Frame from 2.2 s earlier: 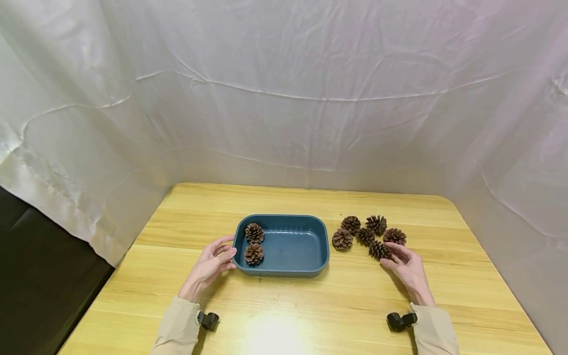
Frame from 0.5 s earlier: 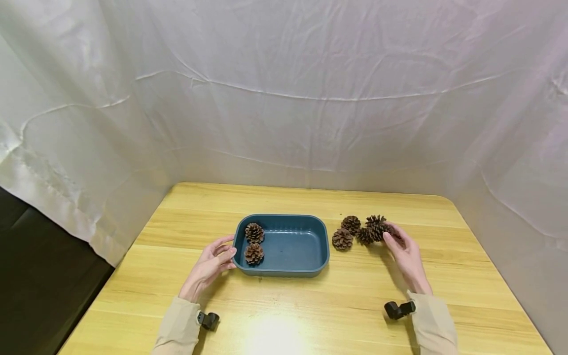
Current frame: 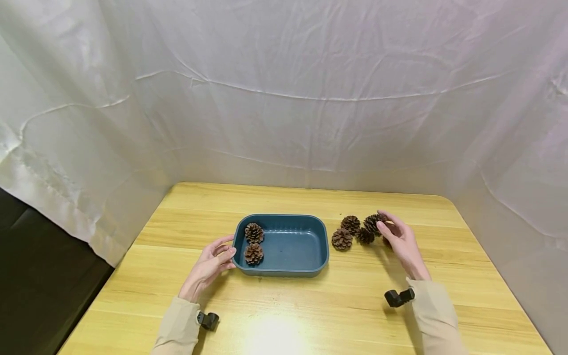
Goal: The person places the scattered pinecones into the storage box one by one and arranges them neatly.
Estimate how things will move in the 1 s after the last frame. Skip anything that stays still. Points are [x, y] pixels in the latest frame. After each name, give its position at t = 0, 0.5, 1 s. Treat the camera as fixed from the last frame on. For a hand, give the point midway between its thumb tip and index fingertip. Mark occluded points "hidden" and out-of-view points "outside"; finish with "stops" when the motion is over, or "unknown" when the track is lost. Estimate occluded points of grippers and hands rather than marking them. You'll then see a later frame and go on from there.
dark brown pinecone: [374, 224] [362, 212] [346, 206]
right hand: [379, 217] [366, 204] [349, 199]

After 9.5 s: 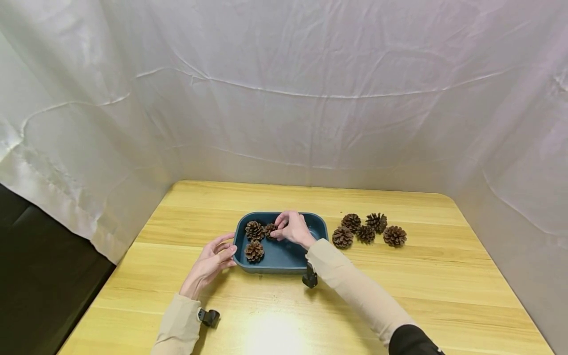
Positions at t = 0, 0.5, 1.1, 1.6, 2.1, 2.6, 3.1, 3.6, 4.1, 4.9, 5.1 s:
right hand: [275, 231] [276, 230] [281, 226] [290, 223] [304, 220] [318, 218] [336, 218] [357, 219] [376, 222] [397, 227] [398, 228]

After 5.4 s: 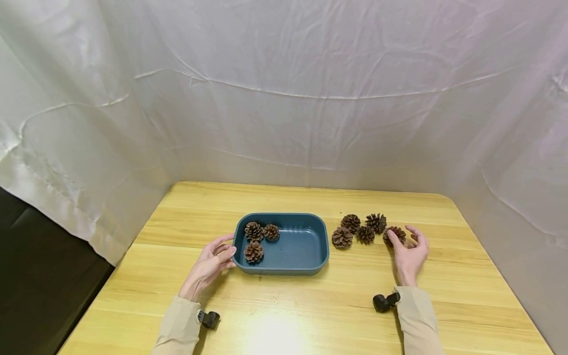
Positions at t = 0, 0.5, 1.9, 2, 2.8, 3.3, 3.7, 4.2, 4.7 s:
round brown pinecone: [394, 236] [394, 236] [395, 236] [395, 236] [397, 233] [396, 228] [394, 224] [388, 216] [379, 210]
right hand: [398, 227] [398, 226] [395, 227] [396, 227] [399, 223] [399, 218] [399, 213] [393, 206] [383, 202]

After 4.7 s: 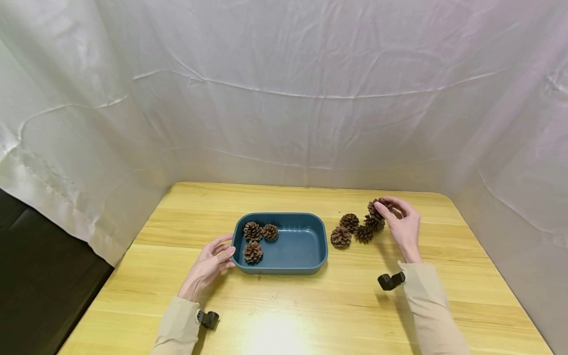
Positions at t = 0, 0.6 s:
round brown pinecone: [377, 209] [358, 207]
right hand: [381, 201] [362, 203]

